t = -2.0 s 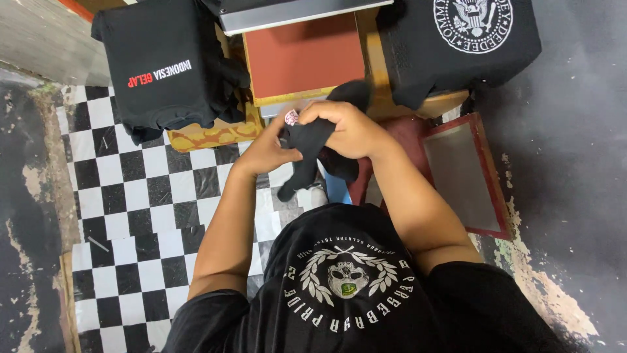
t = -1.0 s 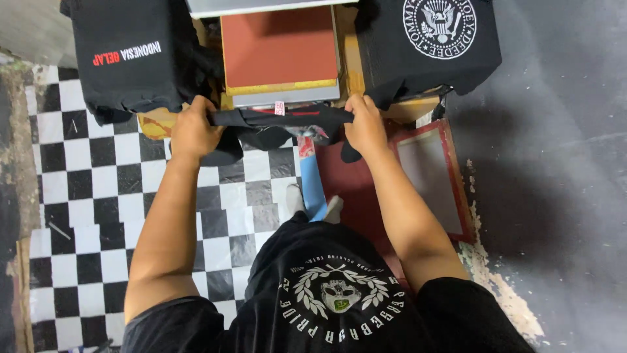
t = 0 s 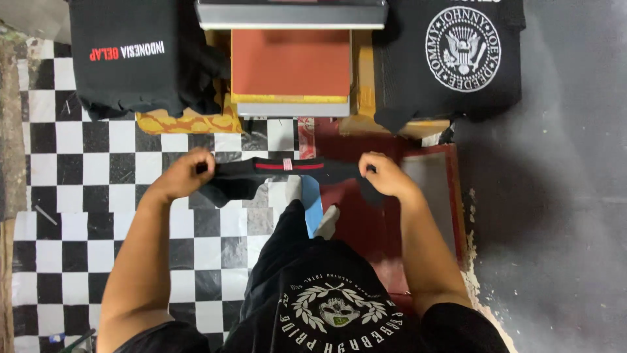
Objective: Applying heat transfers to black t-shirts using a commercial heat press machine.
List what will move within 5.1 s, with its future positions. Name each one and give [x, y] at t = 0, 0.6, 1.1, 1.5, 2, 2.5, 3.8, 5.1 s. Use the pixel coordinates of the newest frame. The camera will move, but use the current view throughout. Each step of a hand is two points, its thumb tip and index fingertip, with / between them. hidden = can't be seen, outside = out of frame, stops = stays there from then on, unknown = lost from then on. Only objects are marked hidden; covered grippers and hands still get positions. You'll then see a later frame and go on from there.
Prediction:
black Metallica t-shirt: [284, 175] [293, 56] [298, 68] [300, 65] [297, 75] [290, 91] [285, 57] [287, 55]
left hand: [212, 174]/[211, 171] [271, 105]/[261, 86] [254, 94]/[235, 97] [247, 88]/[236, 93] [250, 131]/[248, 131] [220, 129]/[219, 128] [251, 99]/[234, 82] [234, 127]/[238, 128]
right hand: [367, 170]/[364, 165] [330, 92]/[329, 76] [345, 86]/[359, 88] [349, 87]/[361, 92] [345, 136]/[349, 133] [359, 137]/[364, 132] [340, 104]/[354, 99] [346, 112]/[351, 108]

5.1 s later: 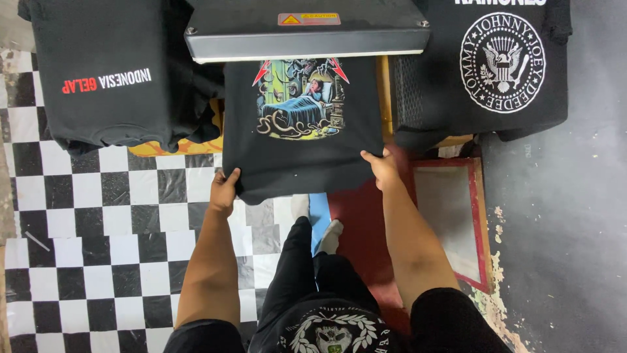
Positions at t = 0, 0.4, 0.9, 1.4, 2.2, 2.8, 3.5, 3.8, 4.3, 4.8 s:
black Metallica t-shirt: [302, 120] [303, 126] [305, 123] [303, 134] [284, 121] stops
heat press upper platen with lever handle: [308, 24] [308, 24] [308, 24] [308, 24] [308, 24] [308, 24] outside [289, 2] [285, 7] [291, 23]
left hand: [236, 169]/[240, 168] [242, 181]/[226, 189] [247, 172]/[229, 168] [249, 162]/[243, 162] [268, 191]/[260, 171] [310, 219]/[299, 188] unknown
right hand: [361, 152]/[365, 145] [364, 166]/[378, 169] [357, 167]/[364, 163] [356, 161]/[359, 161] [336, 180]/[346, 157] [351, 196]/[360, 167] unknown

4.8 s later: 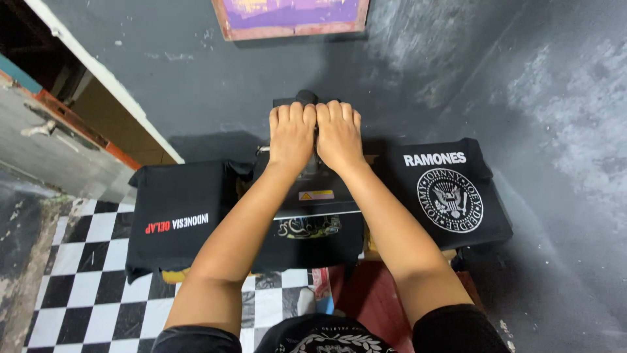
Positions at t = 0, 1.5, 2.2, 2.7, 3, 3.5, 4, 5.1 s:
heat press upper platen with lever handle: [315, 181] [309, 202] stops
left hand: [307, 125]/[308, 109] [305, 252]/[305, 253] [303, 254]/[304, 254] [303, 254]/[304, 253] [303, 254]/[304, 254] [303, 253]/[304, 254] [303, 254]/[304, 254] [307, 251]/[307, 249]
right hand: [322, 124]/[317, 109] [318, 249]/[318, 251] stops

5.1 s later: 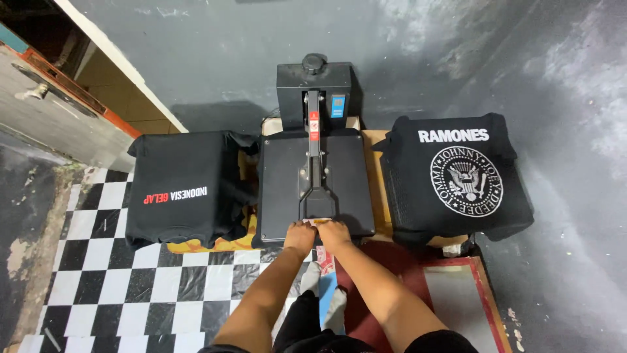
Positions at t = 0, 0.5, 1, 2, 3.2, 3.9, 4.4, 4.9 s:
black Metallica t-shirt: hidden hidden [317, 224] [317, 224] [319, 181] [327, 176] [324, 169] [301, 184]
heat press upper platen with lever handle: [315, 184] [316, 182] [317, 180] [312, 131] [328, 114] stops
left hand: [310, 235]/[311, 232] [313, 235]/[314, 226] [313, 219]/[313, 205] [300, 57]/[294, 47] [276, 218]/[262, 215] [273, 215]/[267, 221] [281, 222]/[266, 207] [296, 227]/[292, 206]
right hand: [322, 233]/[320, 232] [328, 235]/[322, 224] [329, 218]/[327, 205] [326, 56]/[331, 40] [356, 215]/[363, 211] [367, 217]/[371, 212] [382, 225]/[387, 217] [334, 217]/[336, 198]

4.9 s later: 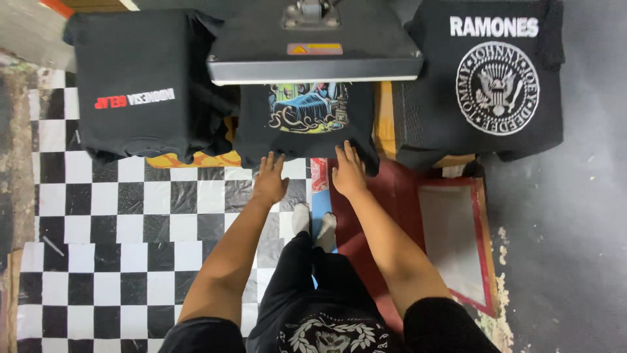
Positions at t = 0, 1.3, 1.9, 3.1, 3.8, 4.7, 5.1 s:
heat press upper platen with lever handle: [315, 37] [288, 65] [290, 59] [295, 99] [302, 106] stops
left hand: [288, 180]/[282, 154] outside outside [290, 161]/[291, 126] [295, 169]/[296, 170] stops
right hand: [334, 170]/[338, 145] outside outside [313, 167]/[305, 134] [313, 167]/[311, 166] stops

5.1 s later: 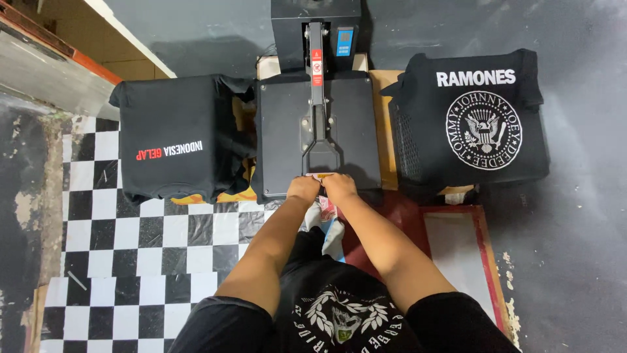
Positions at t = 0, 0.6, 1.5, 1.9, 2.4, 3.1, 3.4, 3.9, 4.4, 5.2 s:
black Metallica t-shirt: [299, 163] [299, 163] [299, 163] [299, 163] [299, 163] [299, 163] [299, 163] [299, 163] [299, 163] [320, 141]
heat press upper platen with lever handle: [318, 133] [319, 134] [320, 134] [321, 133] [320, 132] [309, 117] [297, 82] [298, 81] [311, 73] [311, 73]
left hand: [311, 187]/[312, 187] [311, 187]/[312, 187] [312, 185]/[313, 185] [313, 188]/[316, 186] [310, 191]/[315, 181] [292, 74]/[291, 52] outside outside [257, 80]/[243, 51] [276, 171]/[260, 164]
right hand: [327, 186]/[326, 187] [328, 185]/[327, 188] [327, 185]/[328, 189] [331, 189]/[326, 187] [333, 190]/[327, 184] [318, 68]/[318, 50] outside outside [324, 72]/[332, 33] [368, 167]/[369, 153]

